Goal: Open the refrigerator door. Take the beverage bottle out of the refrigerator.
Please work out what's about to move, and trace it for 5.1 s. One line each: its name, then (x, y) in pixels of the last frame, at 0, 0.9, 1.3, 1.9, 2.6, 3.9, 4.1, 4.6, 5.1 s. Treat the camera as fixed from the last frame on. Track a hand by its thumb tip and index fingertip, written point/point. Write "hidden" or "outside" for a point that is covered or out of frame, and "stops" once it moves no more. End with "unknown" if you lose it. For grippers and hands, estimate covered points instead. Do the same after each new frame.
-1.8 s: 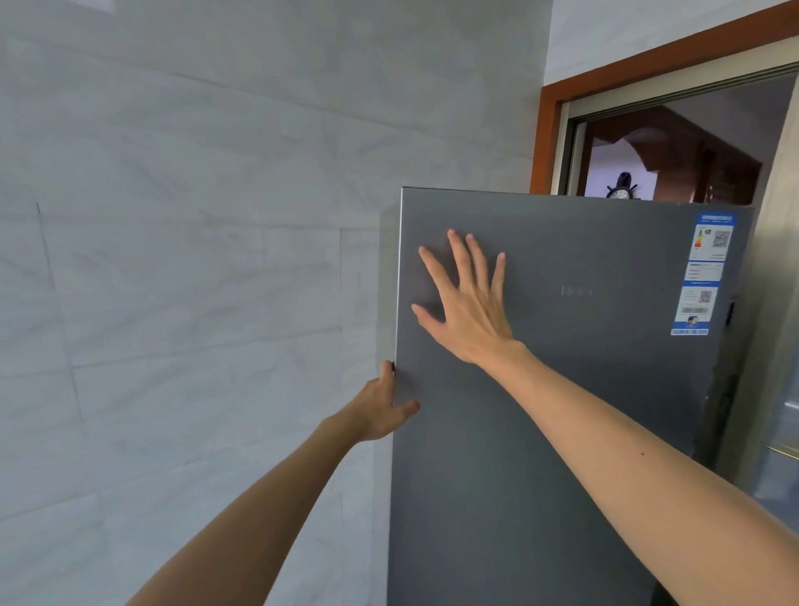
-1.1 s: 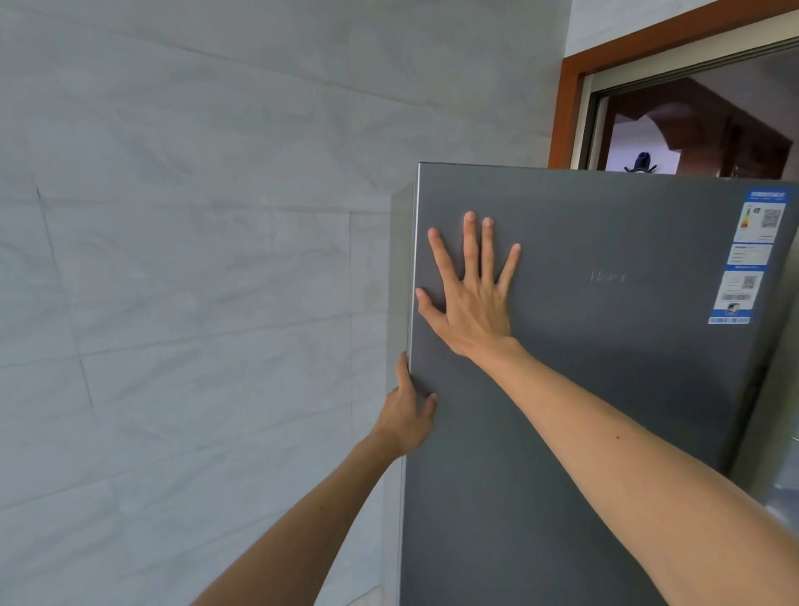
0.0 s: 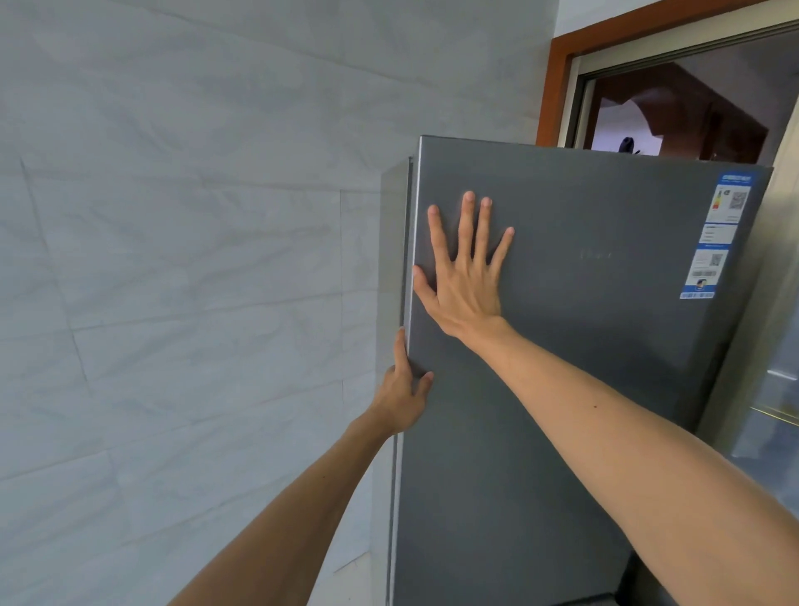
gray refrigerator door: (562, 381) (587, 430) (598, 481) (724, 546) outside outside outside outside outside
left hand: (428, 373)/(400, 327) (479, 447)/(440, 366) (527, 512)/(482, 405) outside/(678, 484) outside outside outside outside/(724, 487) (505, 539)/(486, 450)
right hand: (418, 262)/(441, 206) (451, 321)/(511, 226) (522, 348)/(616, 233) outside outside outside outside outside (666, 605)/(679, 482)

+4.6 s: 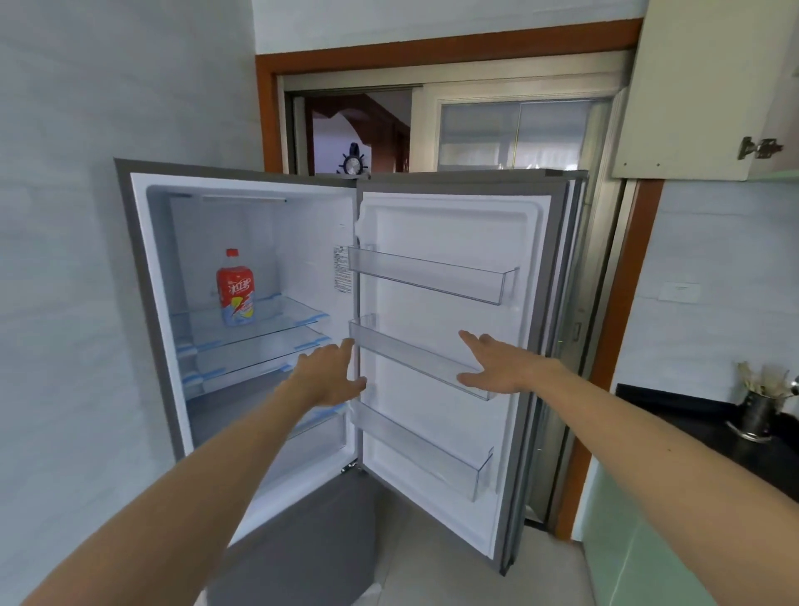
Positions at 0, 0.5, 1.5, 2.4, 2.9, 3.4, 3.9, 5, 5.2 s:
red-labeled iced tea bottle: (235, 292) (235, 292) (235, 292) (235, 292) (235, 292) (235, 292) (233, 293) (244, 273) (248, 276)
red bottle cap: (232, 252) (232, 252) (232, 252) (232, 252) (232, 252) (232, 252) (228, 253) (239, 225) (243, 226)
left hand: (364, 376)/(349, 338) (239, 405)/(222, 365) (258, 349)/(234, 324) (238, 330)/(218, 311) (230, 324)/(213, 308) (229, 320)/(213, 308) (222, 322)/(213, 312) (211, 281)/(231, 295) (210, 283)/(232, 298)
right hand: (456, 375)/(461, 328) (314, 390)/(322, 339) (313, 341)/(308, 304) (289, 317)/(286, 291) (269, 305)/(269, 282) (248, 291)/(249, 264) (228, 286)/(228, 268) (236, 261)/(238, 238) (238, 263)/(242, 239)

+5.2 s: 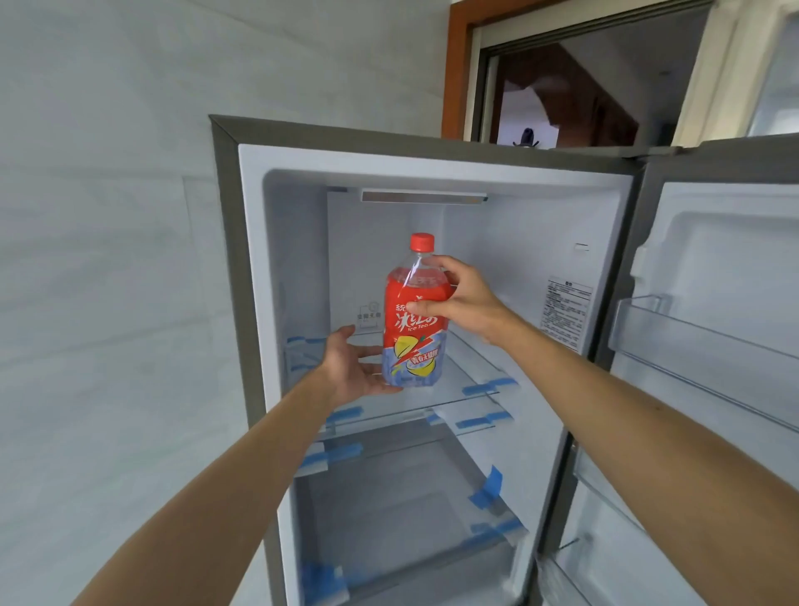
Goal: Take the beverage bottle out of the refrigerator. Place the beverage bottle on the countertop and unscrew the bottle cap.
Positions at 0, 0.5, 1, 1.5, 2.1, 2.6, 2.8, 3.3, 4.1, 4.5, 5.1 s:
red-labeled iced tea bottle: (416, 321) (438, 340) (461, 372) (429, 455) outside hidden hidden hidden hidden hidden hidden
red bottle cap: (422, 242) (447, 255) (482, 274) (452, 339) (40, 461) hidden hidden hidden hidden hidden hidden
left hand: (361, 328)/(389, 354) (370, 346)/(401, 374) (376, 382)/(418, 407) (323, 482)/(379, 502) outside unknown
right hand: (407, 309)/(416, 263) (432, 323)/(439, 278) (467, 359)/(465, 296) (442, 453)/(427, 359) outside/(77, 475) unknown

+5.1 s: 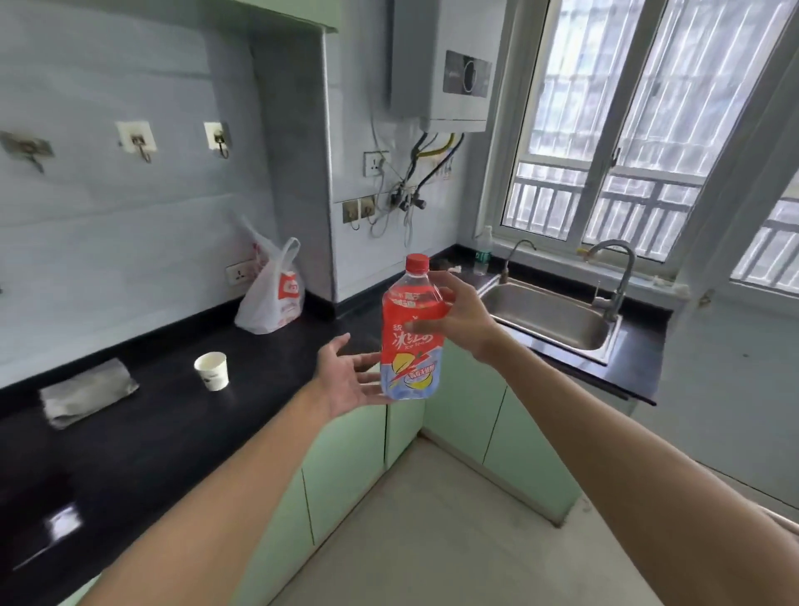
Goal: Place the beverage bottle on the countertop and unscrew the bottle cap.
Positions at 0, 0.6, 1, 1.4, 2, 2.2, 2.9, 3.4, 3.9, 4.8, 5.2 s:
red-labeled iced tea bottle: (413, 337) (259, 323) (203, 337) (183, 340) (184, 380) (176, 394) (155, 388) (159, 401) stops
red bottle cap: (417, 264) (254, 253) (193, 271) (169, 283) (158, 344) (150, 362) (142, 365) (151, 379) (150, 373) (143, 371) (146, 366)
left hand: (356, 336)/(386, 362) (201, 331)/(241, 351) (150, 347)/(190, 365) (135, 348)/(170, 365) (139, 397)/(171, 405) (133, 411)/(165, 417) (120, 422)/(139, 412) (136, 423)/(144, 410) (171, 406)/(136, 383) (173, 397)/(147, 385) (174, 397)/(147, 380)
right hand: (412, 331)/(420, 285) (244, 313)/(255, 271) (182, 325)/(193, 283) (171, 333)/(171, 294) (179, 375)/(167, 343) (171, 392)/(159, 359) (154, 398)/(145, 365) (154, 407)/(149, 374) (146, 382)/(155, 359) (135, 372)/(143, 363) (139, 373)/(137, 362)

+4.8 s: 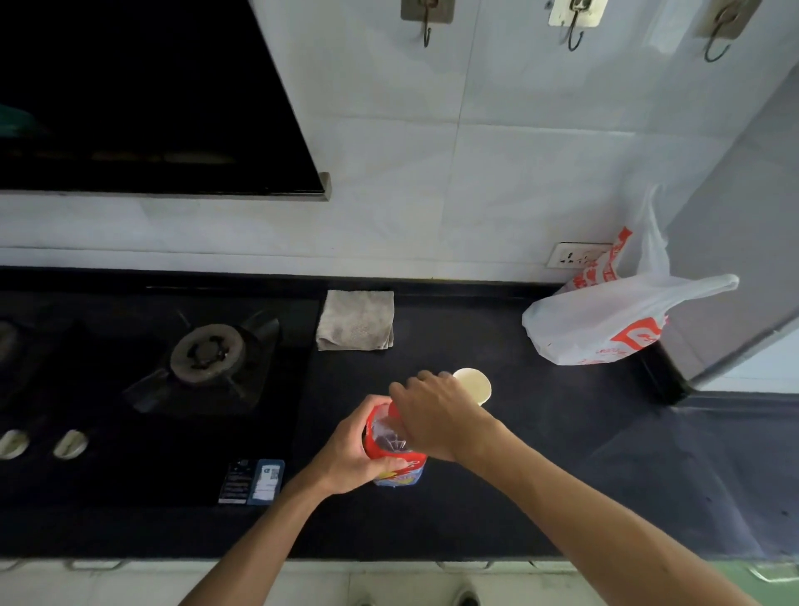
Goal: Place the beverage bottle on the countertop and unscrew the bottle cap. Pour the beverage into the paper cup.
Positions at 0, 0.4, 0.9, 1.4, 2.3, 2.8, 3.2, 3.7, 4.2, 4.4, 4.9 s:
red-labeled iced tea bottle: (396, 444) (398, 444) (399, 447) (399, 446) (400, 446) (403, 441) (417, 438) (418, 438) (410, 440) stops
red bottle cap: (396, 411) (402, 408) (399, 418) (399, 418) (402, 410) (477, 433) (538, 477) stops
left hand: (409, 459)/(395, 409) (410, 460)/(397, 404) (410, 460)/(395, 407) (408, 459)/(396, 407) (410, 460)/(395, 408) (414, 462)/(398, 404) (429, 461)/(404, 402) (430, 461)/(404, 403) (420, 462)/(401, 403) (420, 462)/(400, 402) (414, 459)/(402, 398)
right hand: (386, 415)/(402, 395) (389, 422)/(396, 393) (402, 428)/(367, 402) (402, 425)/(372, 402) (401, 416)/(385, 399) (477, 449)/(489, 441) (539, 489)/(530, 462) (534, 493)/(528, 449) (467, 415)/(487, 363) (459, 415)/(473, 365) (466, 400)/(482, 354)

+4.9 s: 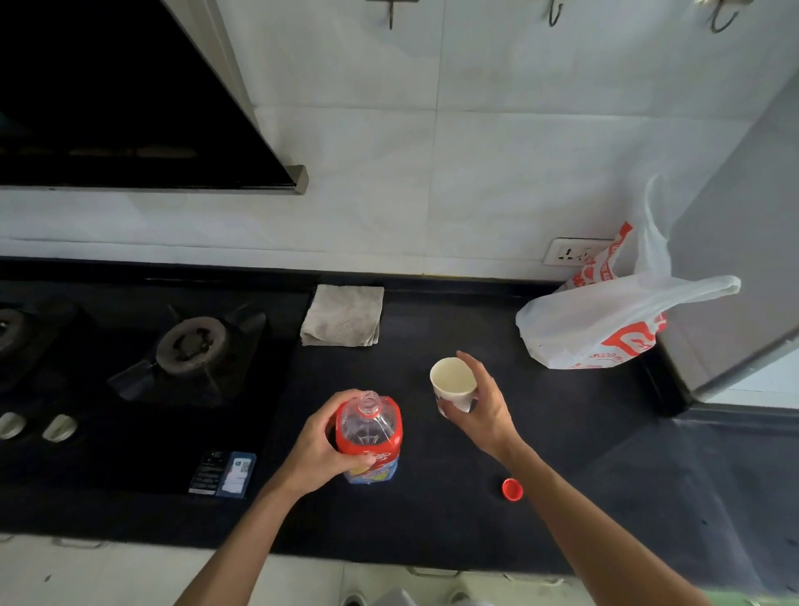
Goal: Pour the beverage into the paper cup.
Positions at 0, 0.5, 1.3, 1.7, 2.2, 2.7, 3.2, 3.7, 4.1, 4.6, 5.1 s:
red-labeled iced tea bottle: (370, 437) (396, 374) (402, 295) (398, 287) (384, 275) (361, 246) (353, 233) (347, 230) (365, 254) (376, 274) (366, 304)
white paper cup: (453, 384) (510, 347) (536, 307) (536, 308) (528, 310) (500, 294) (487, 286) (481, 285) (510, 224) (506, 209) (481, 247)
left hand: (374, 461)/(366, 398) (407, 392)/(400, 321) (438, 320)/(458, 256) (434, 312)/(465, 246) (415, 301)/(453, 242) (391, 271)/(430, 217) (377, 254)/(421, 201) (371, 250)/(415, 200) (390, 265)/(404, 199) (393, 276)/(382, 215) (383, 311)/(373, 252)
right hand: (438, 402)/(457, 355) (484, 362)/(511, 309) (508, 326)/(521, 263) (506, 328)/(519, 261) (500, 328)/(513, 263) (478, 312)/(489, 252) (464, 305)/(477, 249) (462, 303)/(474, 248) (488, 238)/(507, 187) (485, 222)/(508, 171) (465, 262)/(487, 208)

